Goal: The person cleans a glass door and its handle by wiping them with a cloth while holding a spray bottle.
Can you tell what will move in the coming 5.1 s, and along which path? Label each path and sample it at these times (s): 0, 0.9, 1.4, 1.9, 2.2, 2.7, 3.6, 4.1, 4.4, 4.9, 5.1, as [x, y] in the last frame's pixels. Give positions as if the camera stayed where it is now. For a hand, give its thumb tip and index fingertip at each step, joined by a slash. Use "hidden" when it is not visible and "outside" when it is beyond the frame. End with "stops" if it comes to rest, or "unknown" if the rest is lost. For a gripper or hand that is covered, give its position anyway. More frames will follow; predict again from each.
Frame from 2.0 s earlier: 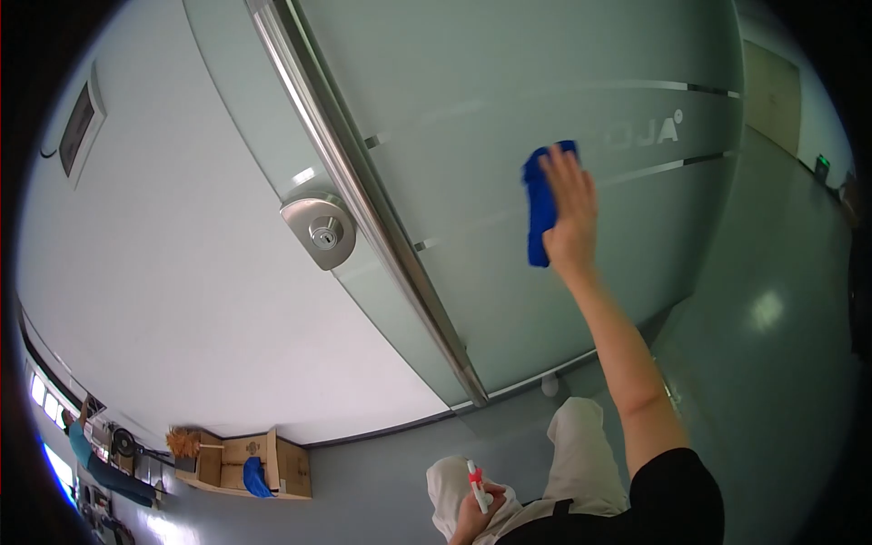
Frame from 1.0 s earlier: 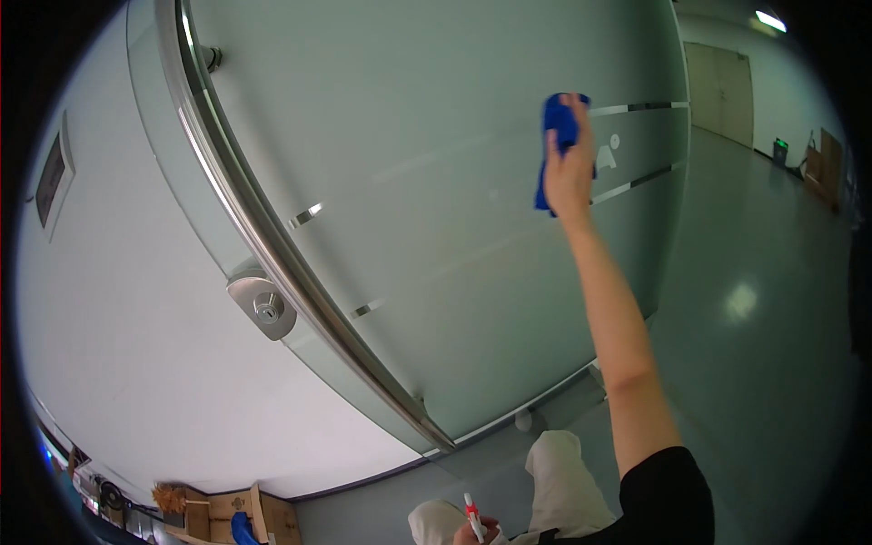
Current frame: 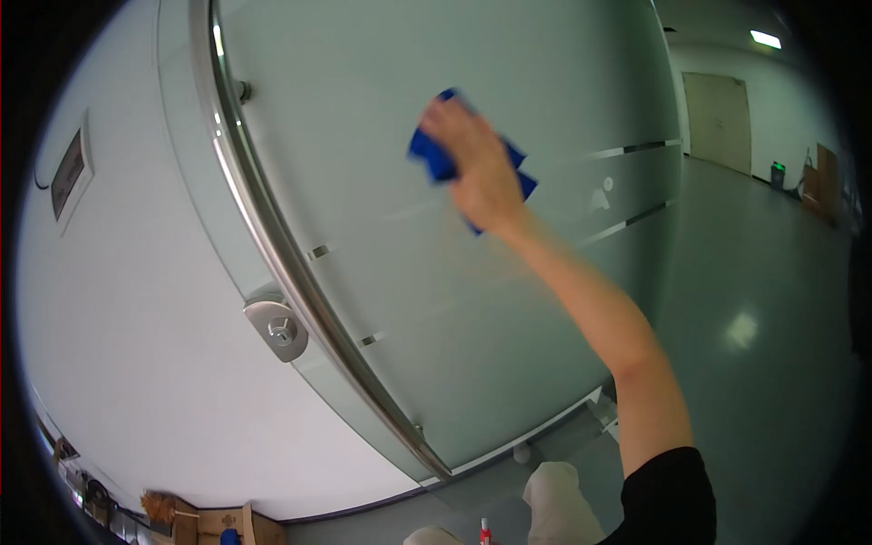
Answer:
blue cleaning cloth: [461, 154] [388, 273] [409, 316] [392, 392] [437, 419] [467, 323] [495, 364] [493, 463] [435, 485] [389, 465] [404, 469]
spray bottle with red and white nozzle: [485, 534] outside outside [447, 543] [449, 544] [450, 543] [453, 543] [451, 542] stops
left hand: outside/[497, 544] outside outside outside outside outside/[458, 543] outside/[461, 543] outside/[457, 542] stops
right hand: [449, 171]/[429, 120] [360, 323]/[320, 280] [393, 331]/[354, 318] [389, 405]/[365, 389] [442, 432]/[418, 424] [471, 334]/[463, 296] [500, 366]/[485, 350] [487, 455]/[499, 443] [431, 469]/[434, 470] [385, 448]/[385, 449] [400, 452]/[400, 455]

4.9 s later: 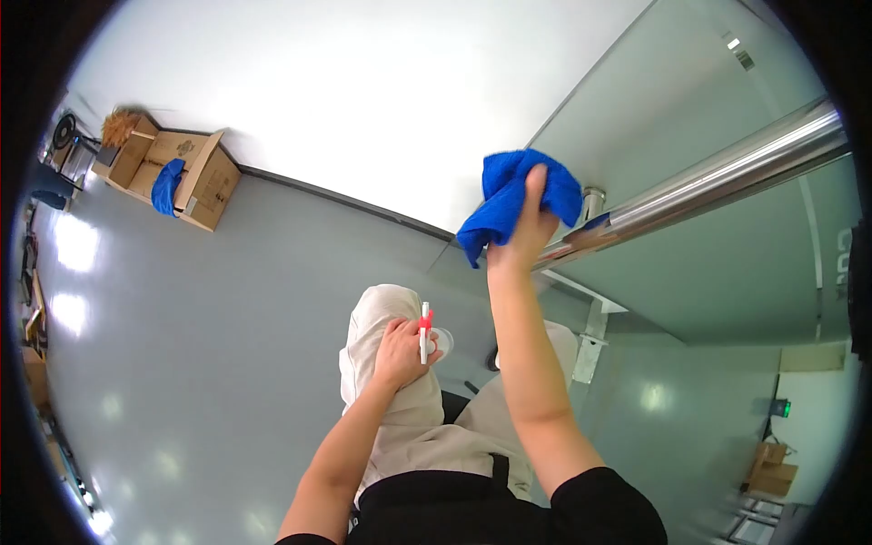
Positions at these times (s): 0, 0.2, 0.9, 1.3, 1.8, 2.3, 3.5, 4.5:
blue cleaning cloth: [512, 198] [503, 215] [509, 199] [513, 199] [514, 202] [515, 201] [489, 270] [541, 285]
right hand: [540, 173]/[529, 172] [524, 190]/[517, 193] [529, 170]/[519, 178] [534, 169]/[523, 174] [529, 167]/[518, 174] [531, 168]/[520, 167] [497, 248]/[498, 246] [547, 261]/[547, 272]

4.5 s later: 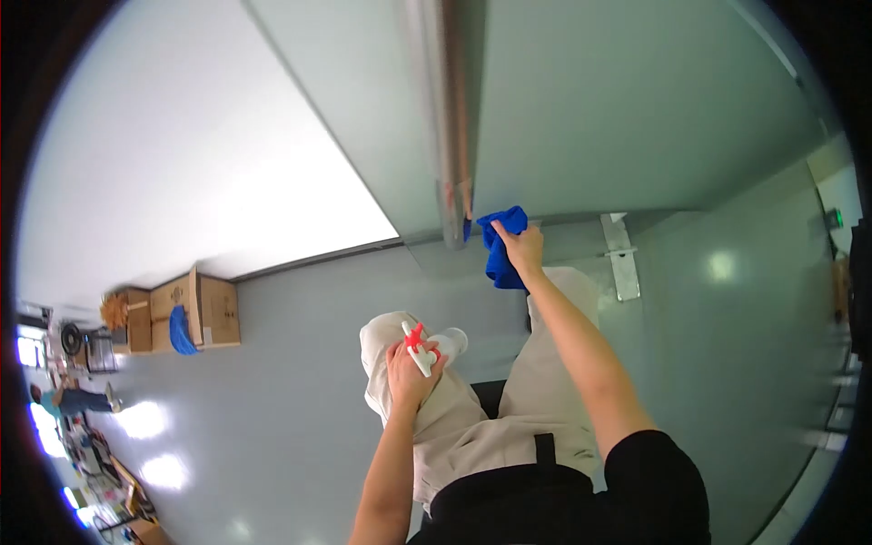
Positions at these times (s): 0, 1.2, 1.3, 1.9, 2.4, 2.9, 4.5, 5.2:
blue cleaning cloth: [503, 245] [635, 223] [647, 217] [690, 208] [748, 163] [772, 169] hidden hidden
spray bottle with red and white nozzle: [424, 347] [433, 348] [433, 349] [434, 350] [435, 349] [433, 348] hidden [456, 366]
left hand: [444, 360]/[435, 347] [450, 362]/[438, 346] [450, 362]/[438, 346] [455, 365]/[444, 349] [453, 364]/[442, 348] [452, 364]/[441, 348] [476, 344]/[475, 343] [477, 384]/[462, 360]
right hand: [492, 220]/[504, 229] [649, 213]/[641, 216] [660, 208]/[651, 210] [704, 199]/[699, 202] [741, 157]/[761, 155] [758, 156]/[786, 158] unknown

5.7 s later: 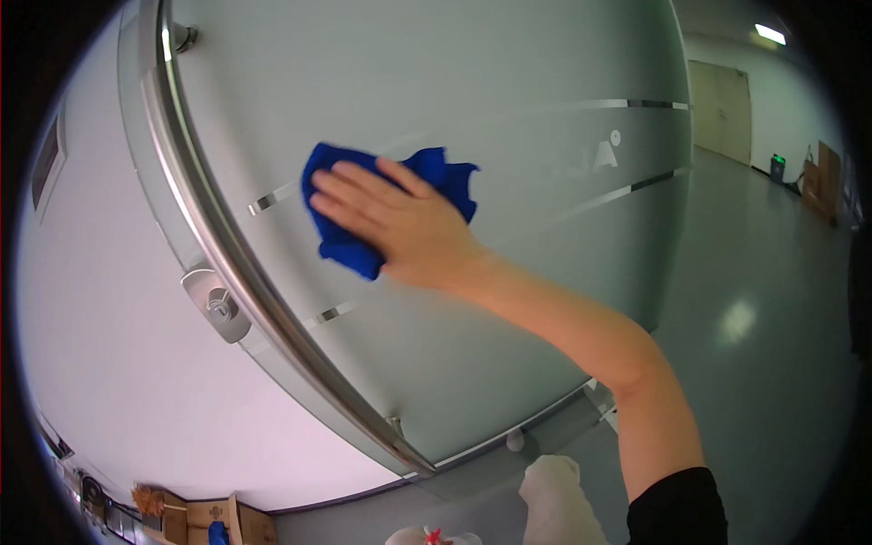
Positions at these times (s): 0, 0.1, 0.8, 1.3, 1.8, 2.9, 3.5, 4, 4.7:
blue cleaning cloth: [377, 206] [436, 172] [663, 190] [594, 233] [422, 321] [457, 297] [624, 172] [513, 208] [591, 195]
left hand: [434, 538]/[443, 544] [436, 534]/[446, 540] [450, 532]/[455, 532] [462, 544]/[450, 528] outside/[458, 542] outside/[456, 544] outside/[447, 530] stops
right hand: [371, 240]/[320, 201] [410, 213]/[385, 160] [657, 166]/[666, 168] [575, 219]/[595, 196] [404, 344]/[382, 305] [442, 316]/[411, 291] [608, 158]/[623, 136] [480, 231]/[488, 179] [570, 185]/[591, 153]

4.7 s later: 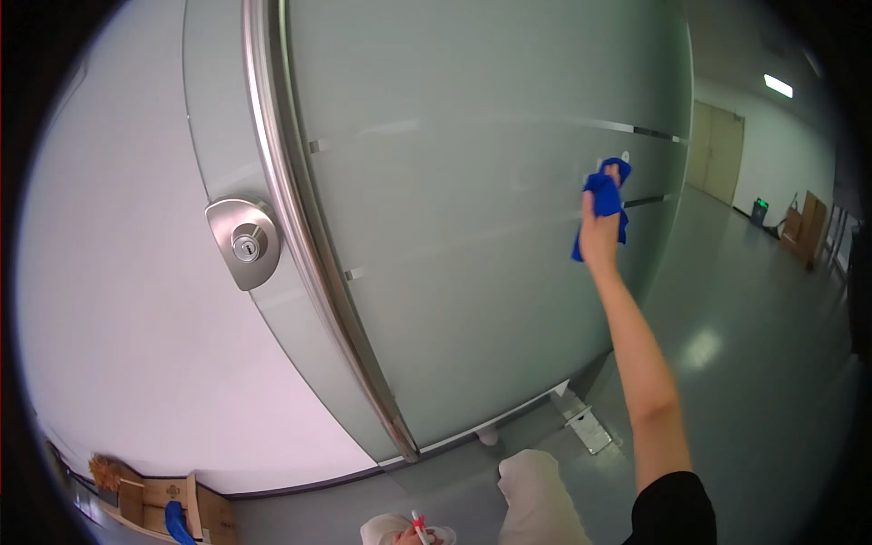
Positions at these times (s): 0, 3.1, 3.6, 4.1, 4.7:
blue cleaning cloth: [604, 203] hidden hidden outside [402, 237]

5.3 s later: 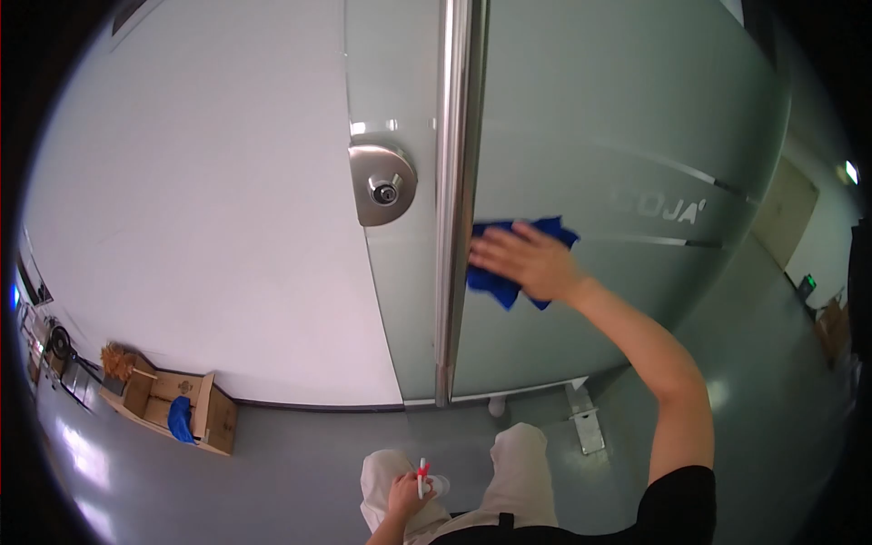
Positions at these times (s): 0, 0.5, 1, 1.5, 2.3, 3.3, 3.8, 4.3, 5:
blue cleaning cloth: [515, 259] outside [463, 78] [446, 240] [438, 386] [477, 357] [570, 183] [513, 243] [583, 195]
right hand: [516, 262]/[477, 250] outside outside [425, 236]/[447, 191] [432, 381]/[450, 353] [473, 357]/[452, 345] [580, 191]/[577, 152] [524, 257]/[513, 216] [581, 204]/[586, 161]

